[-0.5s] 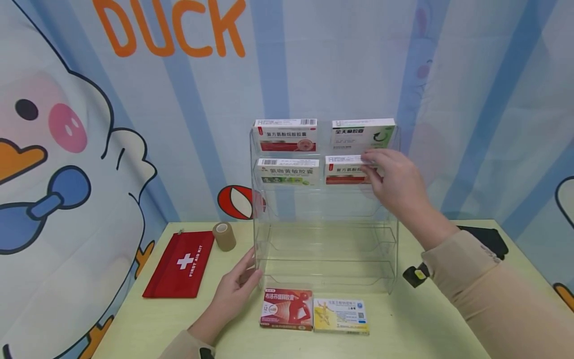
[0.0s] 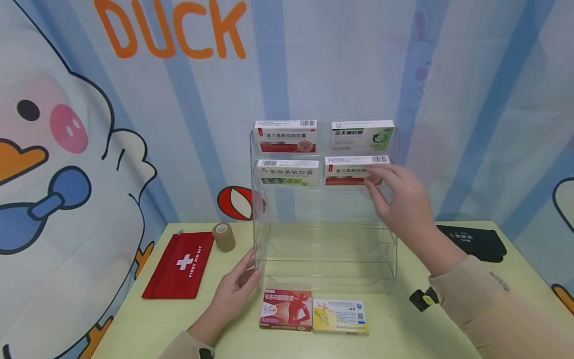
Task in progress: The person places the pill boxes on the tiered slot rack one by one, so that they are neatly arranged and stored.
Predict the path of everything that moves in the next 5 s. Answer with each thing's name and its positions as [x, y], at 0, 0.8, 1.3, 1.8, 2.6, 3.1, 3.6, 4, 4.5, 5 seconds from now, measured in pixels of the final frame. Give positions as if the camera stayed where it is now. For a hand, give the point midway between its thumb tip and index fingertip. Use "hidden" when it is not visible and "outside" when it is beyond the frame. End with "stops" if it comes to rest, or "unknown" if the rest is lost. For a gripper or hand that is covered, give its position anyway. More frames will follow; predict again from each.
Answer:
right hand: [360, 178] [349, 241] [341, 268] [338, 281] [338, 294] [338, 297] [336, 299] [337, 300] [338, 298] [343, 292]

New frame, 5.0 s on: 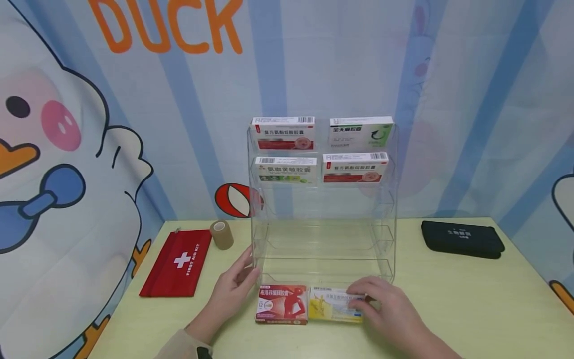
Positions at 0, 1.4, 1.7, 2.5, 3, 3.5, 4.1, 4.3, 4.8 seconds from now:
yellow and white pill box: [335, 305] [312, 206] [300, 199] [287, 204] stops
right hand: [342, 290] [324, 206] [310, 199] [296, 201] [292, 204] [296, 205] [302, 218] [301, 227] [297, 256]

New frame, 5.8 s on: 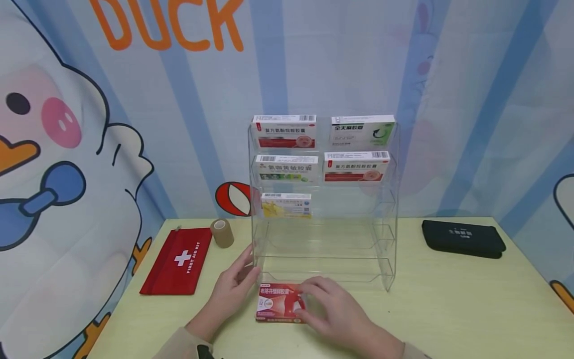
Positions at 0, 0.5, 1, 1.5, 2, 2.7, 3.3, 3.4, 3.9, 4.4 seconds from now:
red pill box: [282, 302] [282, 302] [282, 307] [282, 309] [288, 310] [313, 277] [340, 215] [349, 205] [354, 193] [358, 200]
right hand: [295, 291] [296, 293] [296, 296] [294, 298] [299, 291] [323, 262] [357, 209] [361, 201] [365, 190] [366, 194]

